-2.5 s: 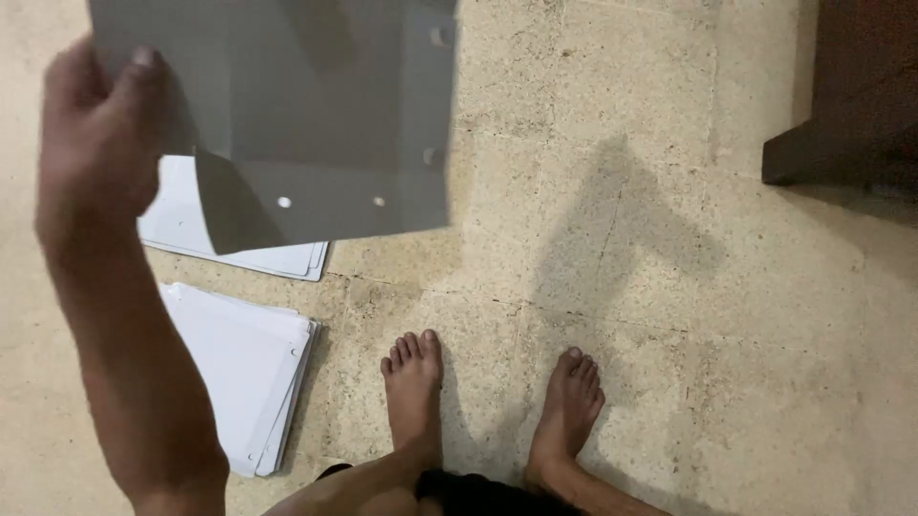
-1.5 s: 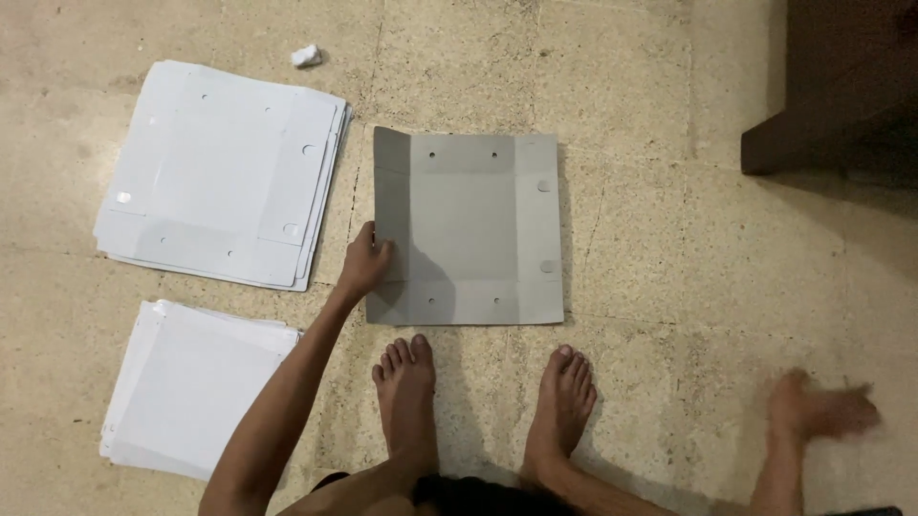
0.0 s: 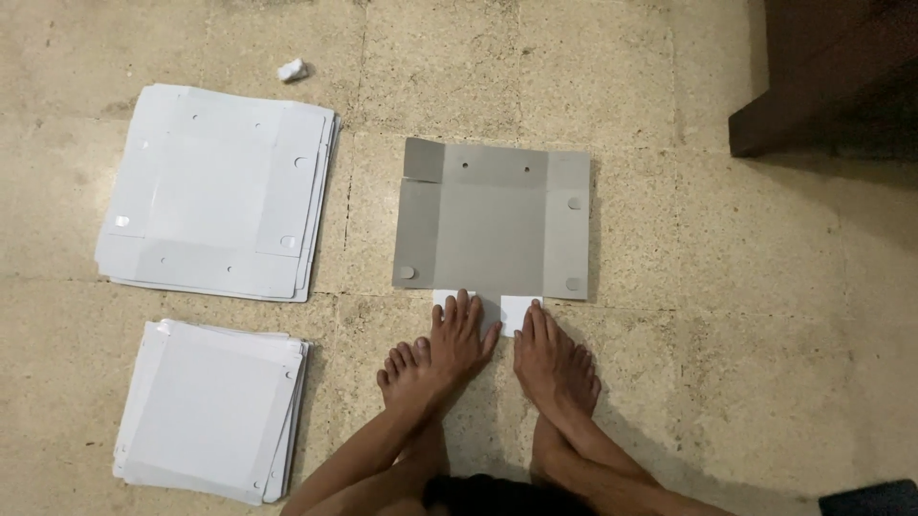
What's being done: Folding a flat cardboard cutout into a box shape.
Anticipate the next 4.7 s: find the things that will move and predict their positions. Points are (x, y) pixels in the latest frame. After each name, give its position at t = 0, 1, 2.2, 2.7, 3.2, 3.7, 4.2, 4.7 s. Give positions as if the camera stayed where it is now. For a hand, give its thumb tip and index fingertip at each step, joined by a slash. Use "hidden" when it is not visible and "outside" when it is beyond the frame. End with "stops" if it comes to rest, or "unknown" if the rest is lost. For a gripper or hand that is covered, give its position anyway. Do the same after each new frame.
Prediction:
left hand: (452, 369)/(420, 344) (447, 368)/(426, 341) (512, 334)/(520, 287) stops
right hand: (517, 333)/(531, 312) (520, 339)/(526, 315) (516, 317)/(530, 289) (511, 260)/(531, 234) (515, 231)/(530, 206) (516, 319)/(533, 292) (518, 232)/(534, 211) (520, 309)/(532, 283)

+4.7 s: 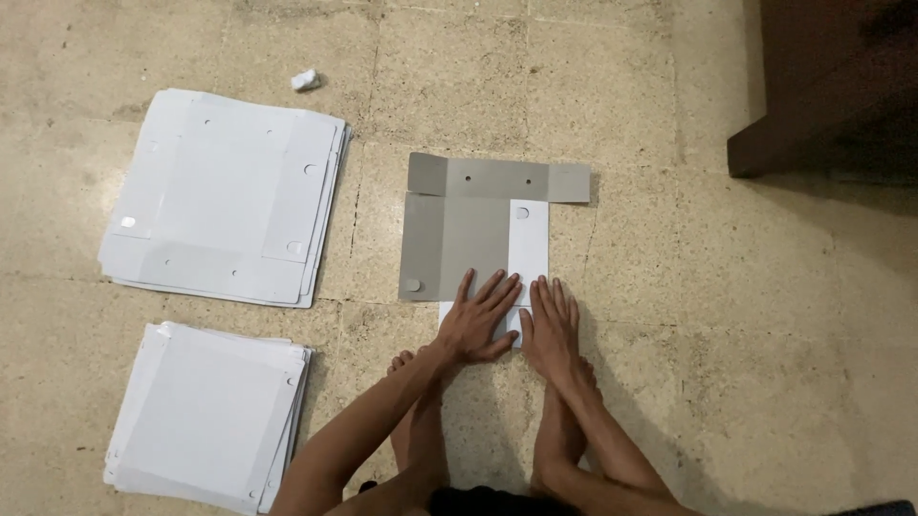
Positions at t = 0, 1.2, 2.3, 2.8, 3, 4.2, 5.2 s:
left hand: (516, 332)/(522, 286) (479, 316)/(479, 290) (464, 256)/(461, 220) (465, 267)/(461, 227) (464, 296)/(465, 254) (475, 261)/(470, 223) (458, 296)/(456, 279)
right hand: (523, 310)/(534, 285) (480, 319)/(503, 273) (470, 322)/(480, 285) stops

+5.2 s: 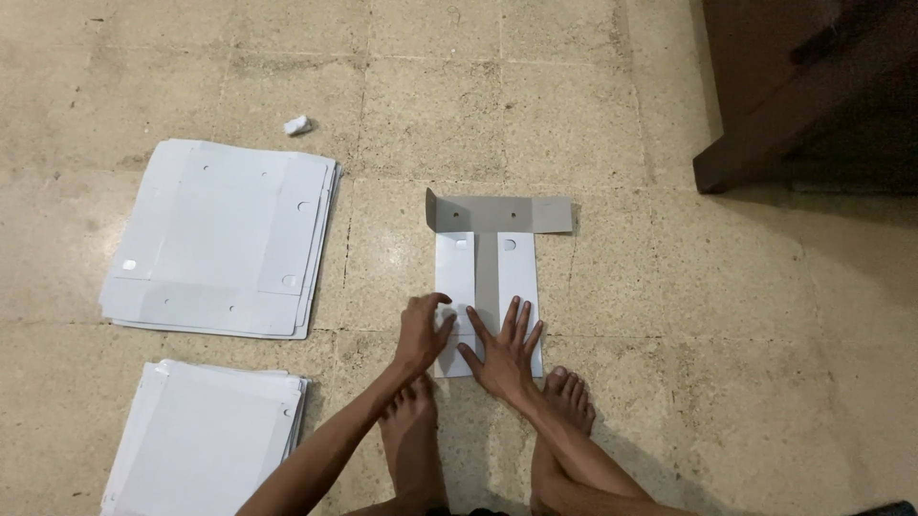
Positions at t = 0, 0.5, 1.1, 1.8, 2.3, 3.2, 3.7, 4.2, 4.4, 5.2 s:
left hand: (450, 321)/(448, 304) (415, 253)/(409, 253) (505, 264)/(470, 231) (505, 263)/(469, 228) (505, 269)/(470, 224) (504, 272)/(470, 224) (489, 258)/(468, 230) (453, 240)/(455, 235) (448, 240)/(455, 229) (469, 249)/(457, 219)
right hand: (461, 344)/(469, 308) (460, 346)/(469, 310) (463, 345)/(485, 309) (516, 239)/(554, 211) (499, 233)/(508, 210) (506, 242)/(512, 219) (503, 256)/(509, 234) (503, 258)/(509, 235) (503, 258)/(510, 236) (508, 257)/(509, 222)

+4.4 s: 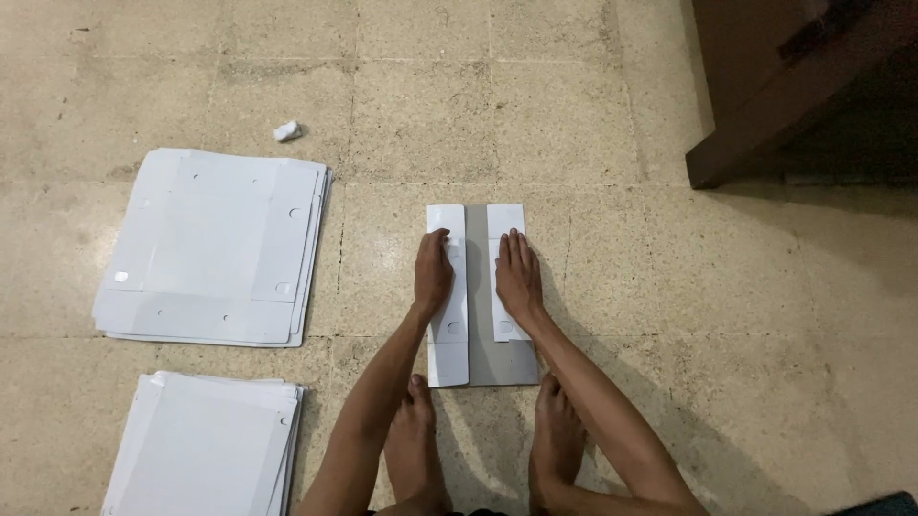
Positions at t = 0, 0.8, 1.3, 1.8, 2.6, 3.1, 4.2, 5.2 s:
left hand: (442, 243)/(449, 231) (464, 252)/(450, 221) (459, 266)/(458, 256) (482, 341)/(466, 305) (484, 334)/(462, 296) (464, 269)/(446, 228) (439, 215)/(442, 218) (437, 254)/(444, 231)
right hand: (498, 260)/(504, 237) (503, 259)/(503, 224) (510, 293)/(508, 283) (485, 333)/(508, 302) (488, 324)/(510, 291) (496, 254)/(520, 218) (519, 225)/(531, 221) (531, 262)/(520, 223)

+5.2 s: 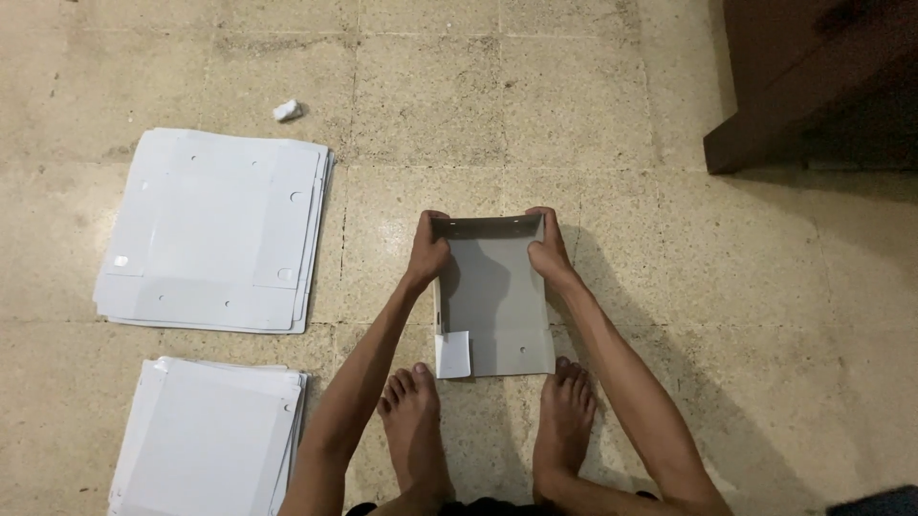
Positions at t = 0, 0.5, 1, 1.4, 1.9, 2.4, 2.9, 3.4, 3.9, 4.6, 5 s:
left hand: (441, 241)/(447, 218) (442, 241)/(446, 223) (444, 241)/(446, 224) (443, 244)/(445, 225) (442, 244)/(444, 226) (440, 244)/(445, 225) (508, 262)/(511, 250) (536, 258)/(532, 245) (529, 253)/(536, 237) (532, 256)/(538, 235) (537, 261)/(538, 233)
right hand: (537, 251)/(526, 210) (538, 254)/(526, 221) (538, 257)/(526, 223) (536, 257)/(524, 224) (536, 254)/(525, 224) (534, 261)/(522, 225) (526, 223)/(526, 221) (541, 217)/(531, 212) (555, 236)/(547, 237) (550, 236)/(544, 240) (534, 236)/(532, 238)

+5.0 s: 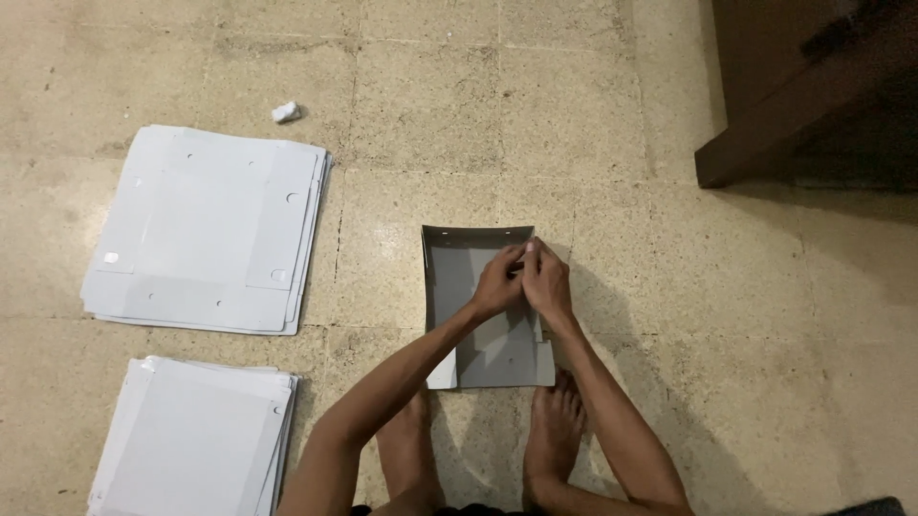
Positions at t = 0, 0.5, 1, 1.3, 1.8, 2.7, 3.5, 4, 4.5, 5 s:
grey and white cardboard box cutout: (485, 305) (487, 289) (475, 267) (478, 283) (477, 297) (477, 299) (477, 298) (476, 298) (476, 294) (478, 287)
left hand: (532, 267)/(533, 240) (550, 293)/(565, 270) (502, 327)/(510, 331) (438, 348)/(449, 350) (432, 353)/(418, 357) (421, 358)/(411, 368) (420, 354)/(409, 367) (413, 352)/(405, 360) (439, 318)/(429, 295) (425, 395)/(409, 377)
right hand: (530, 243)/(528, 245) (566, 267)/(604, 245) (563, 315)/(564, 306) (560, 307)/(576, 284) (540, 336)/(544, 367) (536, 342)/(543, 372) (535, 345)/(545, 373) (539, 341)/(541, 371) (536, 336)/(535, 346) (539, 332)/(531, 324)

